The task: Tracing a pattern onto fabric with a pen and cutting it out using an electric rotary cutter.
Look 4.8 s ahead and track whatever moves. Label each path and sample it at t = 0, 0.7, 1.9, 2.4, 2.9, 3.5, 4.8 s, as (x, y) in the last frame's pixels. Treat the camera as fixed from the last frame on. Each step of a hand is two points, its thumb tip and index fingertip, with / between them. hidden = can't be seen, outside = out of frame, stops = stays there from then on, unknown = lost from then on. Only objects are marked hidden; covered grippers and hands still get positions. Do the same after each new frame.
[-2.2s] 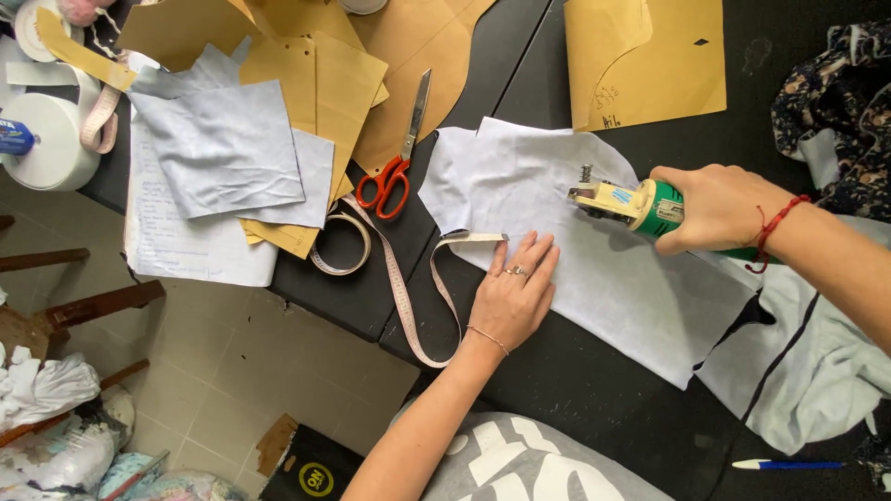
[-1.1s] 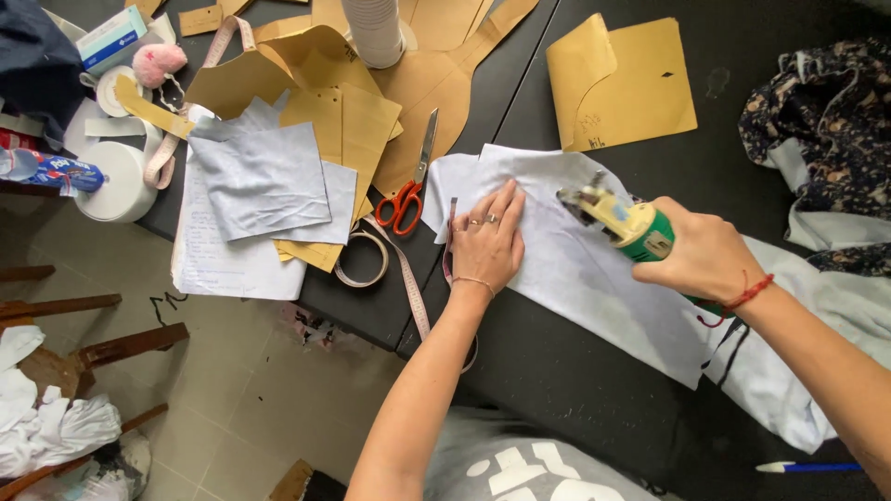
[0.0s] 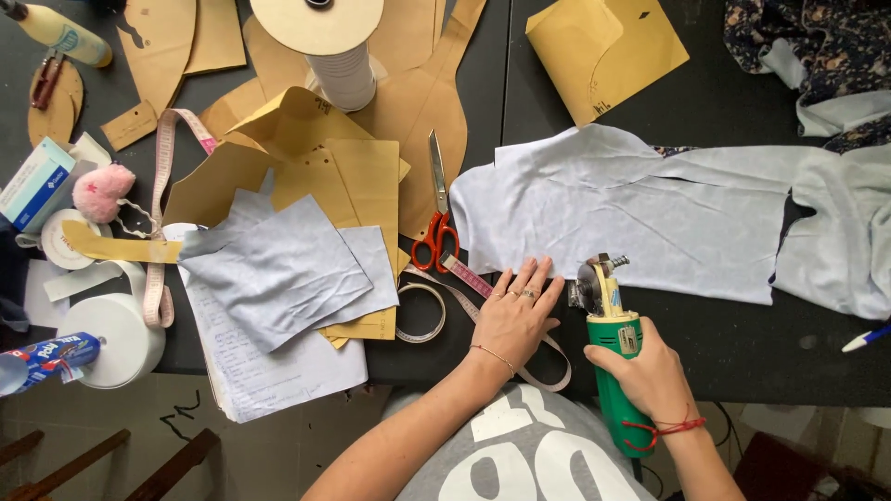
green electric rotary cutter: (614, 338) (624, 279) (559, 285) (568, 249) (607, 306) (875, 283) (821, 293)
fabric scrap strip: (498, 209) (498, 209) (513, 192) (514, 189) (514, 171) (521, 182) (551, 164)
left hand: (557, 320)/(561, 277) (551, 316)/(562, 277) (497, 248)/(492, 231) (494, 249)/(492, 231) (471, 203)/(478, 199) (763, 174)/(755, 141) (536, 195)/(519, 180)
right hand: (590, 347)/(614, 339) (595, 309)/(624, 276) (528, 270)/(565, 284) (533, 224)/(576, 245) (589, 311)/(601, 292) (872, 275)/(873, 276) (817, 311)/(824, 295)

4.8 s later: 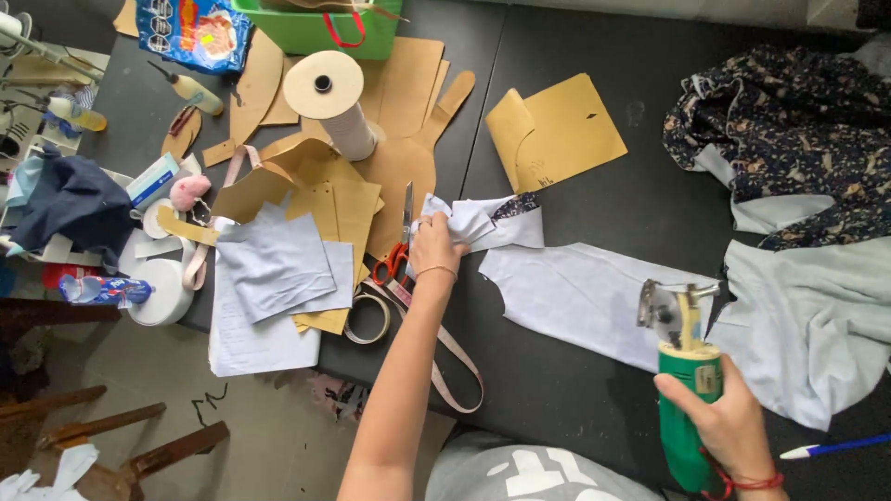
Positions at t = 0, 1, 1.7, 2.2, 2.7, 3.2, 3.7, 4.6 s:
green electric rotary cutter: (688, 372) (601, 401) (637, 430) (638, 423) (536, 341) (459, 297) stops
pale blue fabric panel: (592, 299) (592, 299) (606, 304) (442, 255) (353, 245) stops
fabric scrap strip: (480, 223) (295, 408) hidden hidden hidden hidden hidden hidden
large navy floral fabric with pale backing: (794, 209) (794, 209) (794, 209) (794, 209) (794, 209) (794, 209) outside outside
blue and white pen: (835, 447) (835, 447) (835, 447) (835, 447) (835, 447) (835, 447) (840, 459) outside
left hand: (464, 245)/(448, 230) (313, 440)/(299, 418) (498, 283)/(471, 259) (366, 242)/(349, 243) (387, 249)/(344, 214) (639, 311)/(650, 293) (835, 312)/(793, 267) (670, 296)/(673, 299)
right hand: (665, 381)/(688, 372) (575, 415)/(613, 394) (614, 457)/(651, 416) (629, 448)/(649, 407) (515, 360)/(555, 316) (617, 343)/(615, 327) (866, 442)/(877, 465) outside

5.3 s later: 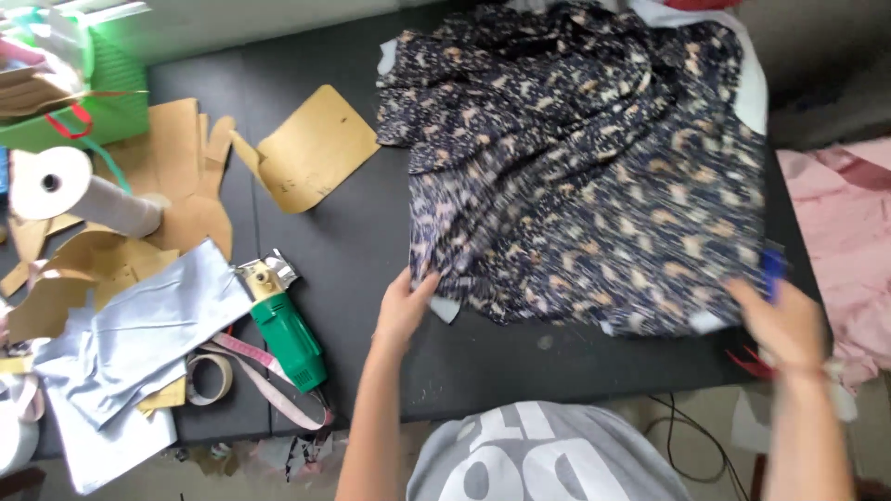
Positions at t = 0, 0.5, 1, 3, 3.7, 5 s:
large navy floral fabric with pale backing: (585, 181) (599, 4) (532, 172) (572, 226) (564, 237) (581, 246)
blue and white pen: (773, 271) (685, 330) (545, 424) hidden (785, 366) (838, 430)
left hand: (435, 277)/(432, 277) outside (434, 283)/(468, 319) (373, 351)/(354, 335) (398, 406)/(362, 404) (377, 408)/(372, 412)

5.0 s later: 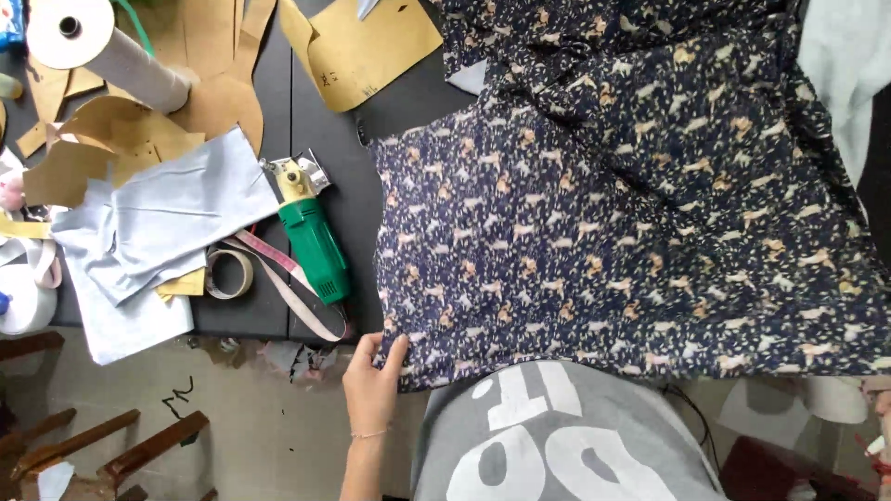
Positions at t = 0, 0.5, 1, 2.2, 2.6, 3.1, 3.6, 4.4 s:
large navy floral fabric with pale backing: (640, 209) (613, 149) (587, 91) (565, 119) (593, 98) (570, 114) (569, 123) (526, 121)
blue and white pen: (877, 444) (867, 342) (857, 240) (674, 185) (671, 114) (691, 160) (686, 159) (721, 141)
left hand: (399, 342)/(393, 345) (361, 289)/(369, 280) (356, 232)/(359, 221) (412, 262)/(408, 245) (455, 163)/(441, 165) (416, 208)/(405, 189) (390, 235)/(390, 221) (348, 256)/(343, 251)

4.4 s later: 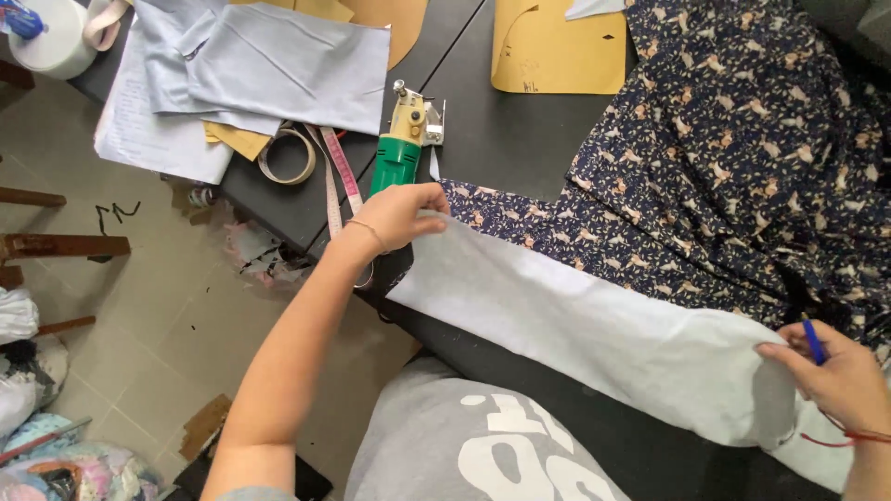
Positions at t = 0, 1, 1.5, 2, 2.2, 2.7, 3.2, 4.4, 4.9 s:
large navy floral fabric with pale backing: (710, 230) (666, 219) stops
blue and white pen: (813, 341) (627, 349) (574, 346) (512, 250) (555, 278) (564, 273) (603, 322) (640, 339) (641, 342)
yellow bodice pattern piece: outside outside outside outside outside outside outside (543, 306) (543, 307)
left hand: (441, 227)/(439, 219) (578, 344)/(590, 294) (437, 278)/(440, 253) (335, 17)/outside outside outside (322, 154)/(325, 153) (522, 336)/(539, 307) (533, 335)/(546, 297)
right hand: (761, 347)/(775, 351) (616, 309)/(600, 332) (556, 357)/(566, 355) (521, 273)/(528, 252) (532, 283)/(544, 273) (550, 260)/(536, 269) (592, 293)/(558, 271) (615, 324)/(647, 302) (617, 324)/(647, 305)

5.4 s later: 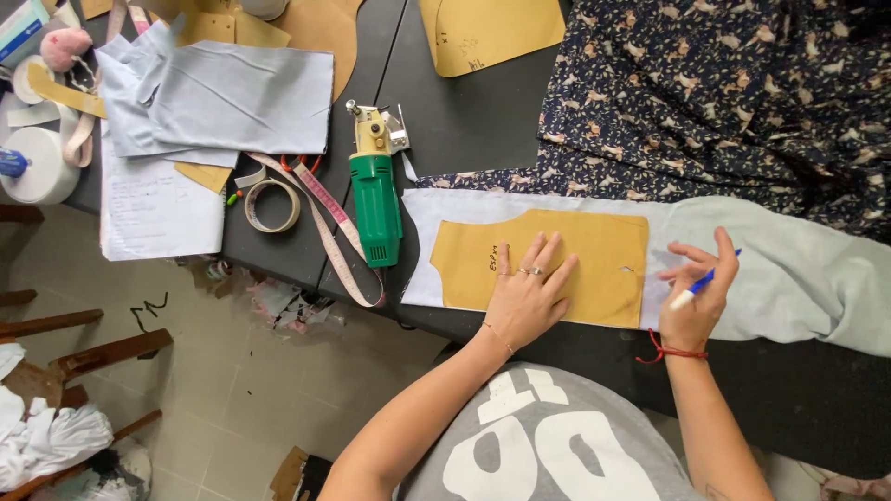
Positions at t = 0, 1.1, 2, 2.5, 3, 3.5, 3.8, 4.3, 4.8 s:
blue and white pen: (704, 280) (685, 319) (715, 230) (489, 221) (561, 206) (477, 226) (447, 223) (451, 260) (437, 236)
left hand: (570, 300)/(579, 256) (594, 306)/(603, 249) (564, 307)/(567, 252) (505, 299)/(459, 239) (504, 297)/(454, 240) (489, 308)/(448, 255) (485, 308)/(447, 260) (498, 310)/(502, 299) (480, 307)/(487, 292)
right hand: (690, 260)/(716, 228) (650, 295)/(657, 288) (670, 227)/(676, 219) (471, 224)/(467, 216) (535, 213)/(532, 209) (459, 234)/(455, 230) (433, 236)/(430, 233) (440, 278)/(438, 276) (427, 259)/(426, 254)

